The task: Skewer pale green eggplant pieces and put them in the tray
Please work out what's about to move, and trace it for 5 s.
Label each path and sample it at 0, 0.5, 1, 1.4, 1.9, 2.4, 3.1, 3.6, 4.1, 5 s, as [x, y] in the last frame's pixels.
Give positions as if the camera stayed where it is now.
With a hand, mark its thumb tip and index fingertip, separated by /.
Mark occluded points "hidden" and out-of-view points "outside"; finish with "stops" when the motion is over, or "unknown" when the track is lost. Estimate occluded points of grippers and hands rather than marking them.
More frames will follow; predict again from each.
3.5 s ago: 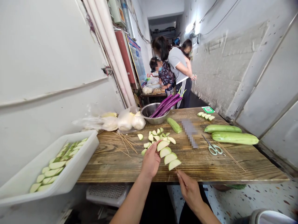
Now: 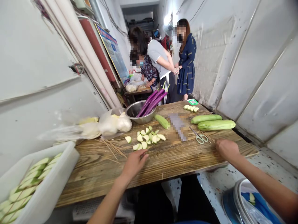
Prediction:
bamboo skewer: [210, 138] [212, 150] [180, 153] [172, 159] [169, 166] [169, 173] [168, 167] stops
pale green eggplant slice: [162, 137] [164, 138] [166, 144] [152, 144] [153, 146] [155, 148] [157, 146] [157, 147] [158, 148] [159, 149]
left hand: [148, 154]/[149, 151] [162, 140]/[165, 136] [166, 146]/[165, 144] [152, 143]/[152, 145] [151, 146]/[152, 144] [154, 146]/[155, 145] [154, 146]/[155, 145] [155, 146]/[155, 145] [155, 147]/[156, 146] [157, 148]/[157, 147]
right hand: [221, 145]/[219, 148] [220, 169]/[221, 172] [193, 172]/[187, 169] [184, 183]/[178, 174] [178, 185]/[172, 179] [173, 184]/[169, 177] [175, 178]/[168, 170] stops

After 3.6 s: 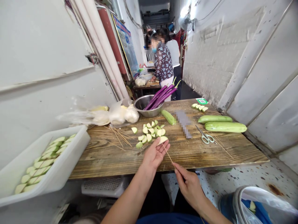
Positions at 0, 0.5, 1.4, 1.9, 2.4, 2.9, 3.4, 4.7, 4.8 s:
pale green eggplant slice: [162, 140] [163, 141] [164, 142] [166, 142] [163, 142] [164, 144] [165, 146] [173, 151] [173, 152]
left hand: [160, 139]/[160, 138] [160, 139]/[161, 139] [162, 141]/[161, 140] [163, 141]/[163, 141] [160, 135]/[165, 137] [162, 139]/[166, 140] [164, 141]/[167, 142] [151, 140]/[151, 137] [149, 139]/[149, 137]
right hand: [177, 171]/[171, 163] [177, 172]/[171, 164] [177, 170]/[170, 163] [176, 168]/[170, 161] [174, 167]/[167, 160] [173, 169]/[167, 162] [172, 169]/[167, 162] [176, 160]/[172, 157] [176, 160]/[171, 158]

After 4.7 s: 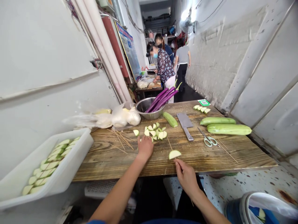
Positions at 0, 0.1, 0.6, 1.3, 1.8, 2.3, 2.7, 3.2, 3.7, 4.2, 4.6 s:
bamboo skewer: [176, 159] [175, 160] [175, 160] [169, 166] stops
pale green eggplant slice: [175, 154] [174, 155] [174, 155] [167, 160] [168, 162] [168, 164] [169, 164] stops
pale green eggplant slice: hidden hidden hidden [153, 141] [156, 140] [158, 143] [158, 142] [158, 142] [160, 143] [162, 143] [163, 142]
left hand: [152, 143]/[152, 139] [150, 141]/[151, 140] [151, 142]/[151, 137] [154, 137]/[157, 139] [158, 138]/[160, 139] [159, 138]/[164, 139] [159, 138]/[164, 139] [159, 138]/[164, 139] [161, 139]/[166, 140] [161, 138]/[166, 139] [161, 140]/[162, 142]
right hand: [178, 163]/[173, 161] [177, 164]/[173, 162] [177, 163]/[173, 163] [171, 170]/[166, 168] [172, 173]/[166, 171] [172, 174]/[166, 172] [173, 173]/[166, 171] [172, 173]/[166, 174] [173, 173]/[167, 172] [174, 172]/[168, 171] [174, 173]/[168, 168]

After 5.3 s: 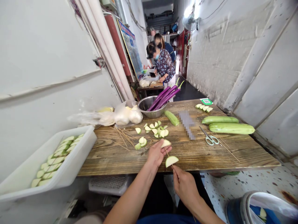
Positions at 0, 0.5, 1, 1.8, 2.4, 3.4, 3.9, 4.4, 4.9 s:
bamboo skewer: [173, 166] [172, 165] [173, 162] [175, 157] [172, 159] [170, 162] stops
pale green eggplant slice: [171, 161] [171, 160] [172, 157] [174, 153] [171, 154] [169, 159] stops
pale green eggplant slice: [166, 143] [166, 144] [170, 147] [172, 146] [168, 148] [166, 152] stops
pale green eggplant slice: [144, 143] [144, 143] [144, 143] [144, 143] [152, 139] [157, 140] [159, 139] stops
left hand: [164, 140]/[165, 141] [164, 141]/[165, 142] [168, 143]/[170, 146] [144, 143]/[140, 140] [153, 139]/[151, 137] [158, 137]/[157, 136] [158, 138]/[158, 137] [160, 139]/[159, 139] [159, 139]/[159, 139]
right hand: [175, 171]/[170, 166] [175, 170]/[170, 166] [176, 167]/[171, 163] [177, 162]/[173, 157] [175, 164]/[170, 159] [174, 168]/[169, 164] stops

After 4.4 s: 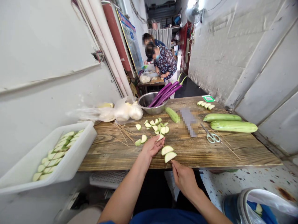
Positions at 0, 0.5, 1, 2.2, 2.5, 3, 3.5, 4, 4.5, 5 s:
bamboo skewer: [171, 161] [172, 161] [171, 160] [172, 160] [175, 155] [175, 152] [176, 152] [172, 156] [170, 159] [170, 159]
pale green eggplant slice: [170, 157] [170, 157] [170, 157] [172, 156] [174, 151] [174, 148] [175, 148] [171, 152] [169, 154] [169, 155]
pale green eggplant slice: [167, 149] [167, 150] [167, 150] [169, 149] [171, 145] [172, 142] [173, 142] [168, 145] [166, 148] [166, 148]
pale green eggplant slice: [160, 138] [160, 138] [161, 138] [165, 141] [151, 128] hidden hidden hidden hidden hidden
pale green eggplant slice: [144, 138] [144, 138] [144, 138] [144, 138] [144, 137] [144, 136] [154, 131] [156, 136] stops
left hand: [160, 136]/[159, 136] [160, 136]/[159, 136] [160, 137]/[159, 136] [163, 137]/[163, 138] [151, 131]/[151, 131] [146, 137]/[143, 134] [155, 131]/[155, 128] [158, 136]/[157, 134] stops
right hand: [175, 166]/[170, 162] [175, 166]/[170, 162] [175, 166]/[170, 162] [176, 166]/[172, 163] [177, 162]/[173, 156] [177, 157]/[174, 153] [178, 157]/[175, 152] [176, 162]/[171, 156] [174, 164]/[169, 158] [174, 164]/[169, 159]

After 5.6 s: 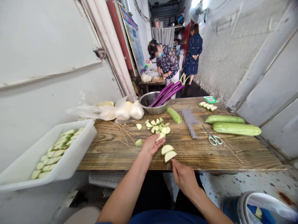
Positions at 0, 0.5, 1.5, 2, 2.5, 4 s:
bamboo skewer: [171, 160] [172, 160] [172, 159] [172, 157] [173, 153] [175, 155]
pale green eggplant slice: [170, 156] [171, 156] [171, 154] [171, 153] [172, 149] [175, 151]
pale green eggplant slice: [167, 149] [168, 149] [168, 147] [169, 146] [170, 142] [172, 142]
pale green eggplant slice: [160, 137] [163, 139] [165, 139] [167, 140] [167, 136] [169, 136]
left hand: [160, 134]/[160, 134] [163, 136]/[163, 136] [164, 134]/[165, 136] [167, 135]/[166, 137] [159, 133]/[165, 134] [174, 147]/[176, 150]
right hand: [175, 165]/[170, 159] [176, 166]/[171, 163] [175, 165]/[170, 159] [175, 163]/[171, 157] [176, 159]/[172, 154] [176, 157]/[173, 156]

